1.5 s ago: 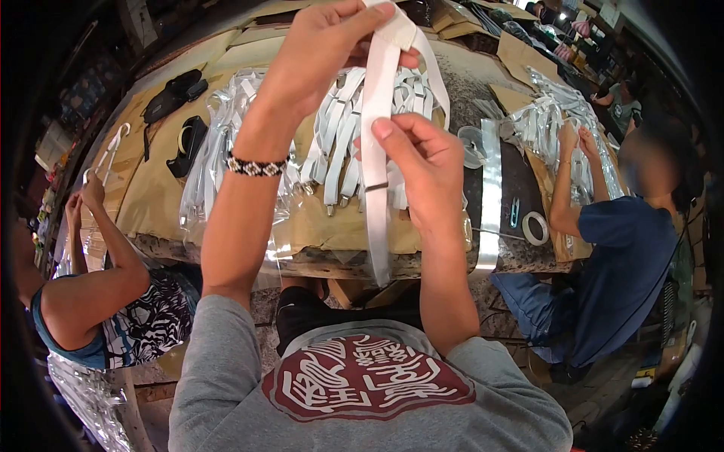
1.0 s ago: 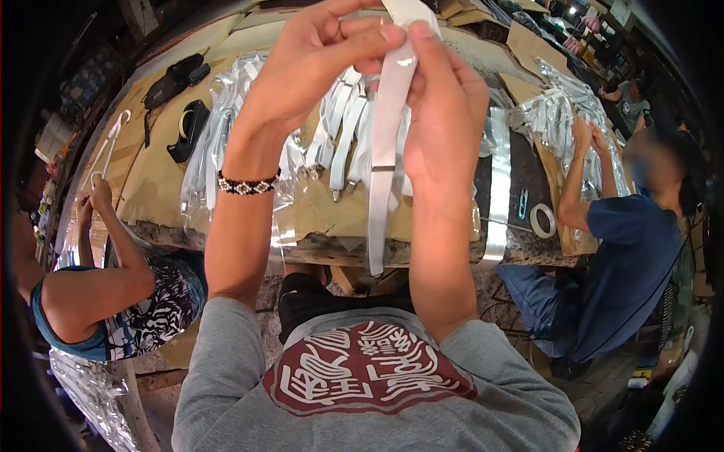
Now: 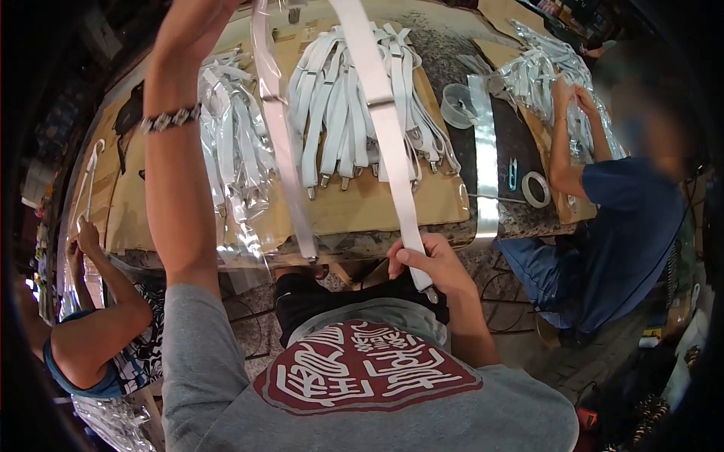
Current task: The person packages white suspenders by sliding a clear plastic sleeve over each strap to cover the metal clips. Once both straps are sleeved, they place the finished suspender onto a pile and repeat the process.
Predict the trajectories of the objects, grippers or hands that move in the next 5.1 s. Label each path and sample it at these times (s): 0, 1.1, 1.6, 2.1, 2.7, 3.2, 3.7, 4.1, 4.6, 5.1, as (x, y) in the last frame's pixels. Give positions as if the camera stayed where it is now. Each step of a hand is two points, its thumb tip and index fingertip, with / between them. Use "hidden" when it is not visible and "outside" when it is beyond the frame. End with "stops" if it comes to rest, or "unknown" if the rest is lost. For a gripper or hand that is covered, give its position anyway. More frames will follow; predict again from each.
white suspender: (368, 73) (351, 131) (357, 135) (351, 130) (352, 133) (350, 137) (348, 135) (341, 143) stops
clear plastic sleeve: (281, 136) (294, 194) stops
clear plastic sleeve: hidden (496, 156) (490, 164) (488, 166) (448, 221) (364, 251) (392, 260) (360, 244) (358, 237) (360, 237)
left hand: outside (367, 211)/(375, 217) (373, 231)/(377, 215) (370, 229)/(376, 216) (367, 217)/(386, 222) (366, 226)/(366, 224) (359, 220)/(369, 228) (359, 218)/(359, 220) stops
right hand: (399, 254)/(390, 254) (451, 228)/(452, 235) (503, 216)/(509, 223) (507, 211)/(510, 216) (479, 202)/(472, 200) (397, 249)/(382, 249) (428, 218)/(420, 228) (372, 246)/(367, 244) (364, 218)/(366, 220) (364, 217)/(367, 221)

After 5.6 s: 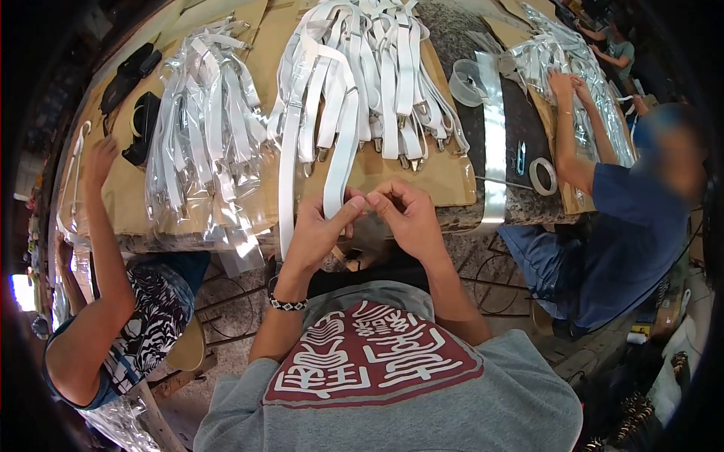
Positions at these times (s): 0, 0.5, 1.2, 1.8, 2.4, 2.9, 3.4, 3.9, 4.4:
white suspender: (346, 113) (344, 117) (347, 111) (350, 110) (353, 109) (355, 114) (353, 112) (350, 96) (354, 56)
clear plastic sleeve: (286, 175) (286, 175) (286, 175) (286, 175) (286, 175) (286, 175) (282, 197) (287, 166) (246, 147)
clear plastic sleeve: (366, 226) (366, 224) (363, 242) (362, 243) (360, 242) (377, 240) (427, 266) (422, 274) (385, 235)
left hand: (363, 203)/(363, 203) (329, 192)/(340, 202) (348, 177)/(352, 147) (358, 186)/(361, 156) (362, 191)/(372, 173) (361, 187)/(376, 192) (313, 70)/(305, 64) (296, 19)/(302, 21) unknown
right hand: (373, 195)/(377, 206) (378, 199)/(376, 204) (365, 234)/(367, 230) (364, 235)/(366, 228) (362, 227)/(359, 219) (375, 212)/(367, 211) (428, 258)/(421, 254) (431, 269)/(427, 268) (396, 248)/(392, 239)

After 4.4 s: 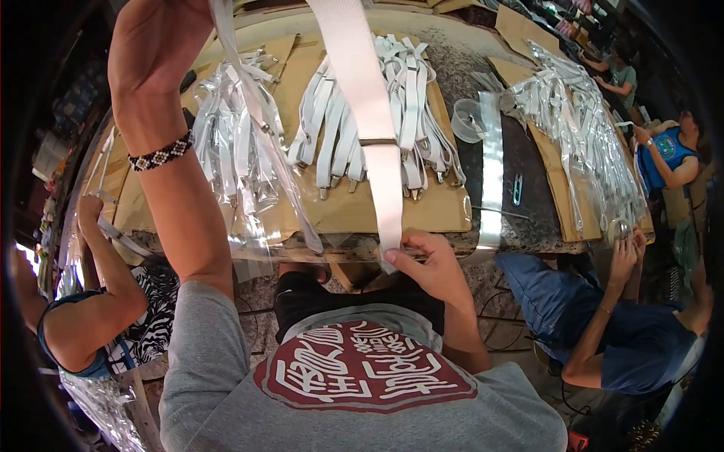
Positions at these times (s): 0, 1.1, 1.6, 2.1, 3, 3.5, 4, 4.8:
white suspender: (364, 96) (380, 179) (360, 192) (359, 181) (268, 97) (230, 121) hidden hidden
clear plastic sleeve: (275, 153) (318, 241) (306, 259) (278, 249) (223, 228) (210, 146) hidden hidden
clear plastic sleeve: (389, 262) (389, 224) (380, 235) (358, 226) (297, 198) (232, 150) hidden hidden
clear plastic sleeve: hidden hidden hidden hidden hidden hidden (481, 158) (495, 171)
right hand: (388, 256)/(386, 250) (349, 171)/(348, 174) (323, 198)/(328, 196) (301, 212)/(312, 211) (376, 207)/(379, 219) (370, 206)/(374, 216) (377, 210)/(377, 213) (507, 228)/(516, 235)

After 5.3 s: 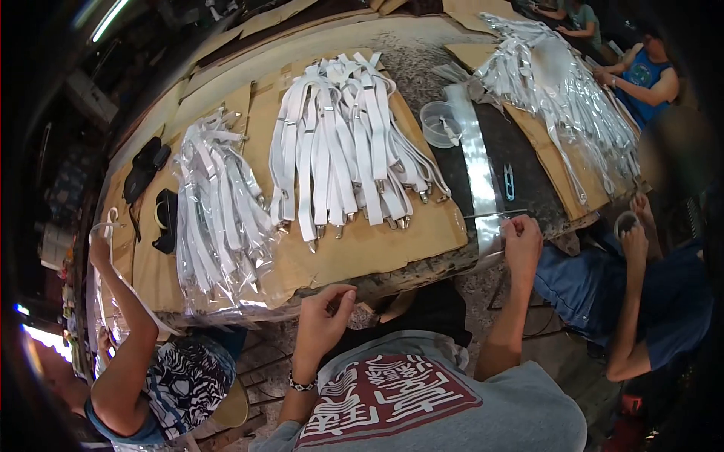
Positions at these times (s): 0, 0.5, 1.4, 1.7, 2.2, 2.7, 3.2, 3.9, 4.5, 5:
clear plastic sleeve: (477, 169) (475, 195) (396, 303) (400, 299) (388, 305) (396, 307) (387, 309) (360, 297) (337, 307) (338, 299)
white suspender: hidden hidden (303, 176) (303, 176) (303, 176) (303, 176) (330, 174) (334, 177) (325, 175) (329, 185)
left hand: (352, 295)/(352, 291) (388, 269)/(409, 285) (335, 366)/(332, 360) (332, 342)/(327, 324) (288, 207)/(283, 210) (289, 166)/(285, 171) (334, 256)/(339, 254) (362, 282)/(360, 276) (331, 278)/(330, 277) (326, 277)/(332, 280)
right hand: (507, 224)/(513, 227) (483, 243)/(489, 242) (487, 212)/(476, 210) (453, 224)/(447, 220) (402, 285)/(397, 283) (416, 280)/(411, 280) (408, 271)/(405, 275) (365, 270)/(367, 274) (348, 280)/(350, 285) (338, 280)/(344, 289)

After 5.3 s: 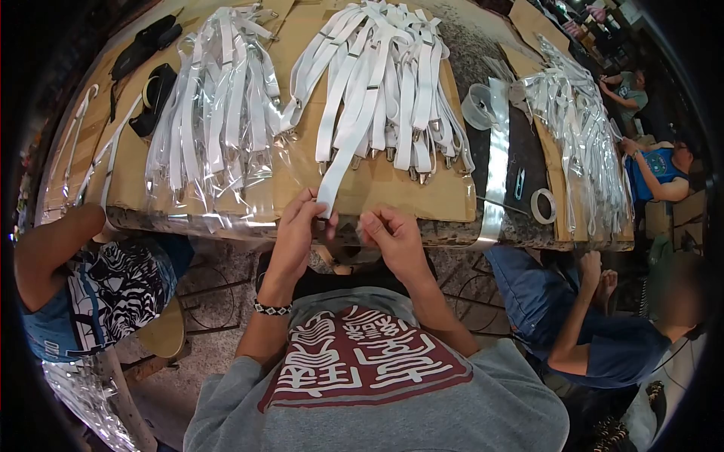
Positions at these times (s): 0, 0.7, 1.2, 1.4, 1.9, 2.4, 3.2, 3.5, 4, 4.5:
clear plastic sleeve: (356, 234) (361, 242) (360, 248) (362, 247) (360, 247) (362, 248) (423, 325) (429, 306) (380, 245) (394, 211)
white suspender: (364, 113) (354, 107) (360, 109) (363, 111) (364, 116) (372, 121) (383, 147) (388, 107) (414, 66) (408, 74)
left hand: (321, 200)/(333, 195) (326, 190)/(326, 175) (348, 188)/(348, 169) (354, 192)/(354, 173) (357, 200)/(358, 181) (358, 201)/(363, 201) (380, 81)/(389, 89) (384, 4)/(392, 11) unknown
right hand: (365, 215)/(364, 228) (368, 218)/(362, 226) (363, 228)/(358, 238) (362, 230)/(358, 239) (361, 232)/(358, 237) (363, 231)/(359, 237) (420, 314)/(417, 308) (428, 298)/(423, 295) (387, 228)/(382, 222) (408, 149)/(394, 147)

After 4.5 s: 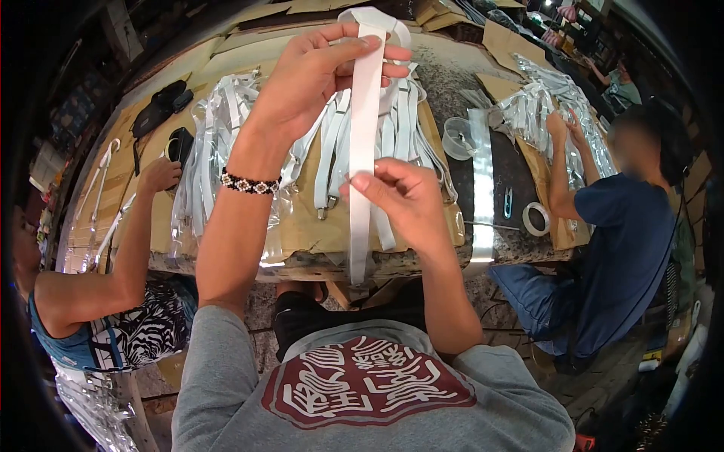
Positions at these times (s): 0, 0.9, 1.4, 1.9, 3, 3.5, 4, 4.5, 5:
clear plastic sleeve: (360, 232) (366, 196) (353, 191) (302, 162) (333, 202) stops
white suspender: (365, 124) (370, 143) (359, 125) (378, 128) (377, 151) (379, 150) (386, 156) (372, 142) (370, 149)
clear plastic sleeve: hidden hidden hidden (485, 180) (492, 182) (491, 201) (487, 151) (388, 268) (393, 249)
left hand: (374, 43)/(389, 43) (362, 87)/(367, 102) (337, 63)/(354, 59) outside (384, 231)/(395, 241) (374, 235)/(387, 238) (374, 215)/(389, 227) (384, 219)/(382, 220) (381, 230)/(377, 243)
right hand: (358, 181)/(352, 182) (376, 102)/(359, 108) (447, 126)/(443, 111) (411, 279)/(404, 280) (490, 216)/(489, 218) (503, 192)/(507, 195) (434, 215)/(438, 210) (367, 323)/(372, 317) (389, 257)/(395, 253)

